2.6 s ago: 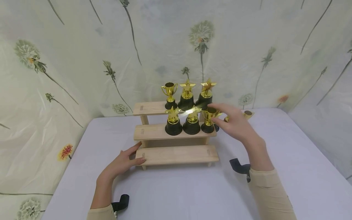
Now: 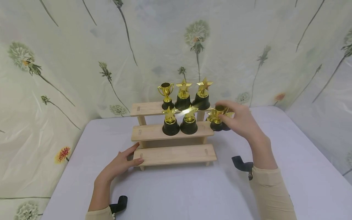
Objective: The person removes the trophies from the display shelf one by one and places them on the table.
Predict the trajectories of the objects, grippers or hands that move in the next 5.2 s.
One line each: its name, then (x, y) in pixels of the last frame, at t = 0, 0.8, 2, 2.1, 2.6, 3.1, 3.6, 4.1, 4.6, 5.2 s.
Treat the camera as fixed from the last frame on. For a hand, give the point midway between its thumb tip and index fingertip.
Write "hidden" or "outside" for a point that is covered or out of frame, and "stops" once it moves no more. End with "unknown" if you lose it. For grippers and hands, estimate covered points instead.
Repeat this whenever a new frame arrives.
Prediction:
gold cup trophy with black base: (218, 118) (220, 119) (217, 131) (216, 132) (215, 134) (216, 134) (216, 134) (212, 138) stops
right hand: (223, 110) (224, 112) (224, 126) (224, 126) (222, 130) (223, 129) (221, 129) (222, 123) (221, 118) (210, 113)

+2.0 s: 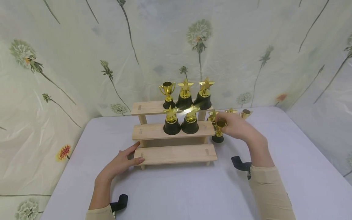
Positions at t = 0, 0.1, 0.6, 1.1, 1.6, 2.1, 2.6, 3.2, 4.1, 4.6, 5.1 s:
gold cup trophy with black base: (219, 131) (219, 132) (217, 134) (219, 134) (219, 134) (216, 138) stops
right hand: (225, 126) (225, 126) (223, 130) (224, 129) (222, 129) (223, 123) (222, 118) (212, 113) (202, 114) stops

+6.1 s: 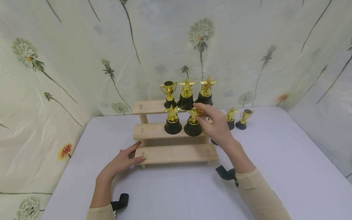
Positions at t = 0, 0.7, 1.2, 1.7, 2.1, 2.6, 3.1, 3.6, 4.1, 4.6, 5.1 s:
gold star trophy with black base: (193, 123) (196, 122) (201, 121) (209, 120) (216, 119) (220, 119) (225, 118) (229, 118) (233, 118) (237, 118) (240, 118)
right hand: (201, 112) (204, 111) (210, 109) (218, 107) (224, 106) (227, 106) (233, 105) (235, 107) (241, 107) (243, 107) (247, 106)

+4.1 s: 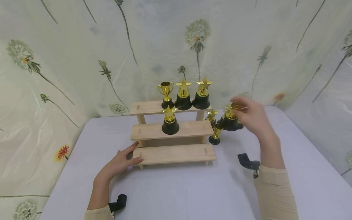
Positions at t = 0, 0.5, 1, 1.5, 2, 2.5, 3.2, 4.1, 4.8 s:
gold star trophy with black base: (230, 117) (234, 117) (237, 117) (234, 122) (233, 127) (231, 131) stops
right hand: (237, 107) (240, 107) (243, 106) (240, 112) (240, 118) (240, 122) (238, 122) (212, 114) (198, 116)

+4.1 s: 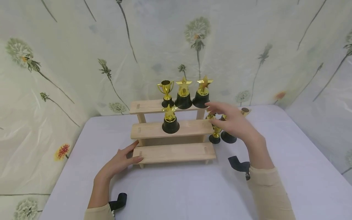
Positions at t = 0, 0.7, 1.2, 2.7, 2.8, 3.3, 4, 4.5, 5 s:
gold star trophy with black base: (171, 120) (171, 120) (171, 120) (171, 122) (171, 123) (173, 124) (181, 122) (188, 121) (195, 120)
right hand: (213, 113) (198, 115) (193, 114) (179, 115) (179, 115) (181, 115) (188, 110) (195, 110) (202, 109)

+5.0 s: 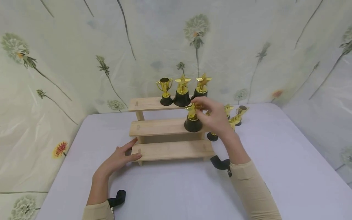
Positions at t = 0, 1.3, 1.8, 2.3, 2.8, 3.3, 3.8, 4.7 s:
gold star trophy with black base: (193, 118) (215, 112) (226, 109) (236, 107) (246, 108) (251, 109) (253, 116) (245, 125)
right hand: (201, 106) (228, 101) (240, 98) (250, 97) (259, 95) (265, 98) (264, 105) (255, 116)

